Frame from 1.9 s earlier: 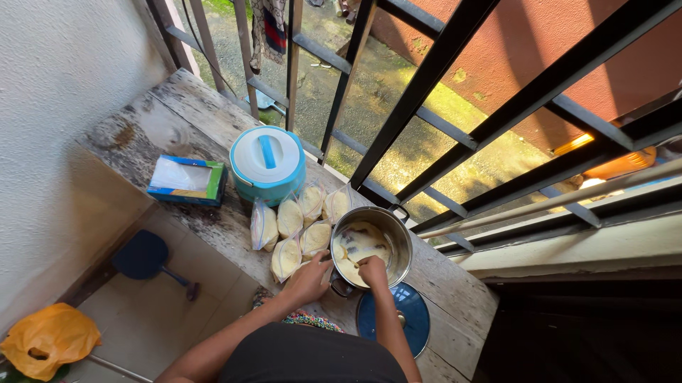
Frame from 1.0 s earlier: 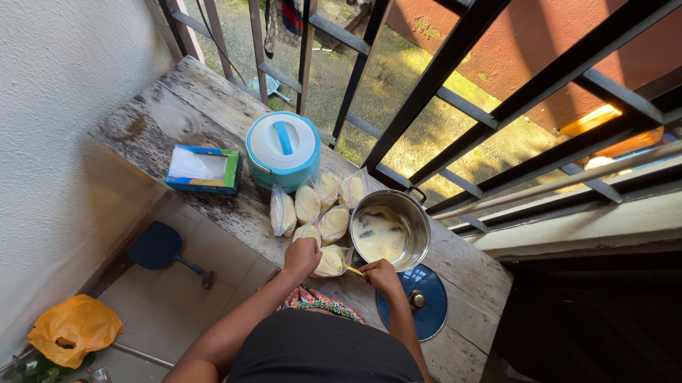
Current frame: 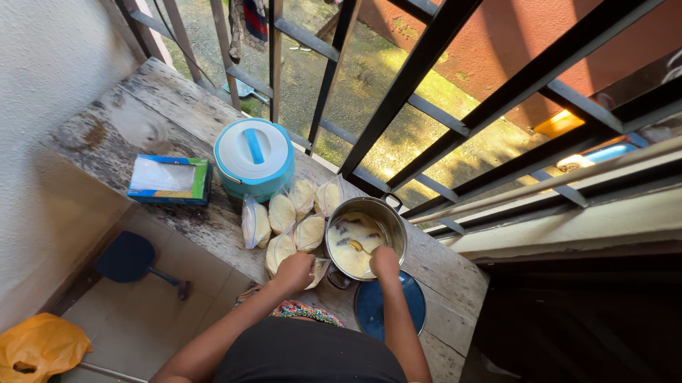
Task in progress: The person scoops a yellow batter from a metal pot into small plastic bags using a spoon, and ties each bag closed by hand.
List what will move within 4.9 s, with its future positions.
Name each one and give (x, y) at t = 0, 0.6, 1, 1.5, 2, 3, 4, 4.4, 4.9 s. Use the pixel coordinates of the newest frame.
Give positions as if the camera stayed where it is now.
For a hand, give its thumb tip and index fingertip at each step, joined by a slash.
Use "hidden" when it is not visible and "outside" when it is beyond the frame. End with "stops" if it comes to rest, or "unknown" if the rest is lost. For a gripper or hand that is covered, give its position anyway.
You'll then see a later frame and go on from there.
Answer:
gold metal spoon: (362, 249) (354, 255) (353, 246) (304, 258) (299, 263) (352, 234) (352, 243) (337, 229) (296, 223)
left hand: (308, 274)/(308, 269) (323, 274)/(327, 260) (291, 245)/(285, 237) (276, 262)/(269, 260) (280, 260)/(272, 261) (327, 259)/(328, 243) (305, 237)/(305, 229) (254, 217)/(244, 210) (251, 219)/(240, 215)
right hand: (376, 255)/(374, 255) (366, 262)/(357, 257) (367, 259)/(360, 256) (324, 266)/(318, 261) (314, 268)/(309, 266) (364, 245)/(360, 238) (366, 259)/(358, 253) (356, 244)/(347, 240) (316, 234)/(309, 231)

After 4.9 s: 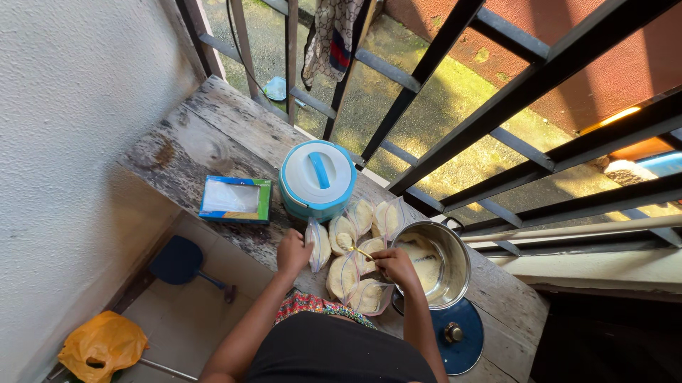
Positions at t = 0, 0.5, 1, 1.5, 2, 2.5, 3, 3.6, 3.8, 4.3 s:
gold metal spoon: (357, 250) (336, 246) (354, 243) (414, 266) (401, 281) (405, 276) (364, 259) (337, 254) (344, 247) (416, 267)
left hand: (311, 243)/(300, 239) (316, 245)/(308, 249) (319, 249)/(315, 248) (346, 285)/(332, 288) (384, 292)/(378, 283) (359, 266)/(356, 260) (313, 260)/(308, 262) (324, 264)/(310, 269) (329, 263)/(317, 275) (345, 272)/(341, 280)
right hand: (379, 263)/(370, 259) (353, 260)/(346, 254) (373, 267)/(365, 257) (428, 278)/(423, 270) (415, 285)/(405, 281) (424, 288)/(416, 283) (385, 268)/(378, 264) (355, 264)/(347, 258) (363, 262)/(356, 254) (430, 278)/(426, 273)

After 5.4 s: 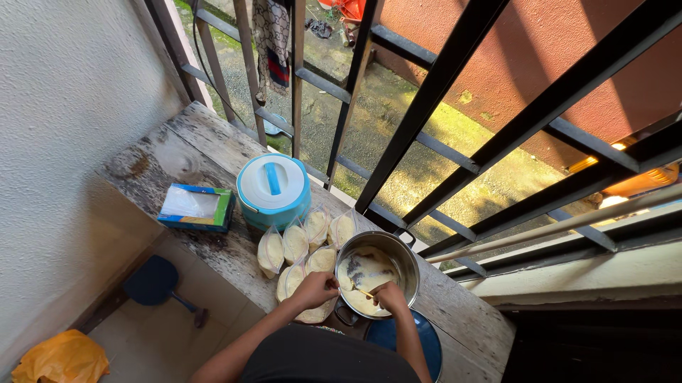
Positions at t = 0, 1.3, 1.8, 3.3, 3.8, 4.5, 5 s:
gold metal spoon: (361, 290) (290, 253) (307, 259) (364, 276) (360, 274) (315, 255) (283, 253)
left hand: (338, 293)/(335, 287) (269, 258)/(264, 263) (272, 261)/(268, 264) (341, 297)/(333, 262) (324, 287)/(321, 259) (268, 262)/(261, 265) (268, 262)/(263, 269)
right hand: (377, 296)/(367, 296) (306, 257)/(301, 257) (325, 269)/(321, 271) (377, 289)/(371, 280) (368, 288)/(366, 280) (333, 269)/(327, 262) (296, 254)/(294, 253)

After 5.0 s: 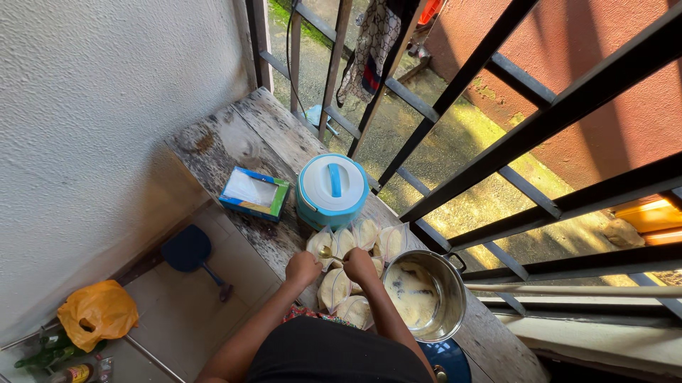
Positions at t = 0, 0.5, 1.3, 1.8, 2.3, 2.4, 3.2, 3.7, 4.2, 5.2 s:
gold metal spoon: (335, 257) (372, 267) (407, 280) (401, 288) (397, 280) (391, 271) (378, 252) (404, 284) (396, 291) (371, 241)
left hand: (320, 264)/(313, 269) (335, 271)/(329, 273) (383, 305)/(384, 269) (380, 306)/(382, 272) (348, 268)/(345, 246) (345, 267)/(343, 245) (347, 274)/(345, 254) (375, 296)/(377, 270) (381, 299)/(384, 275) (353, 220)/(355, 212)
right hand: (348, 261)/(344, 259) (387, 284)/(383, 279) (415, 297)/(412, 287) (411, 301)/(403, 295) (409, 300)/(401, 292) (404, 292)/(397, 285) (384, 275)/(383, 265) (415, 303)/(411, 295) (400, 305)/(398, 299) (376, 255)/(372, 250)

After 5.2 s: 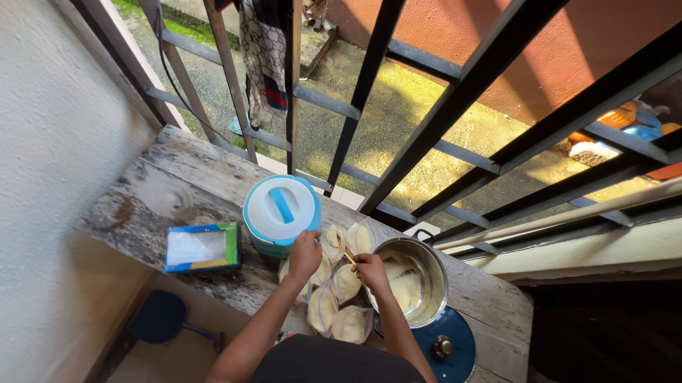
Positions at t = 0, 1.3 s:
gold metal spoon: (345, 252) (344, 224)
right hand: (356, 265)/(350, 261) (343, 241)/(348, 242)

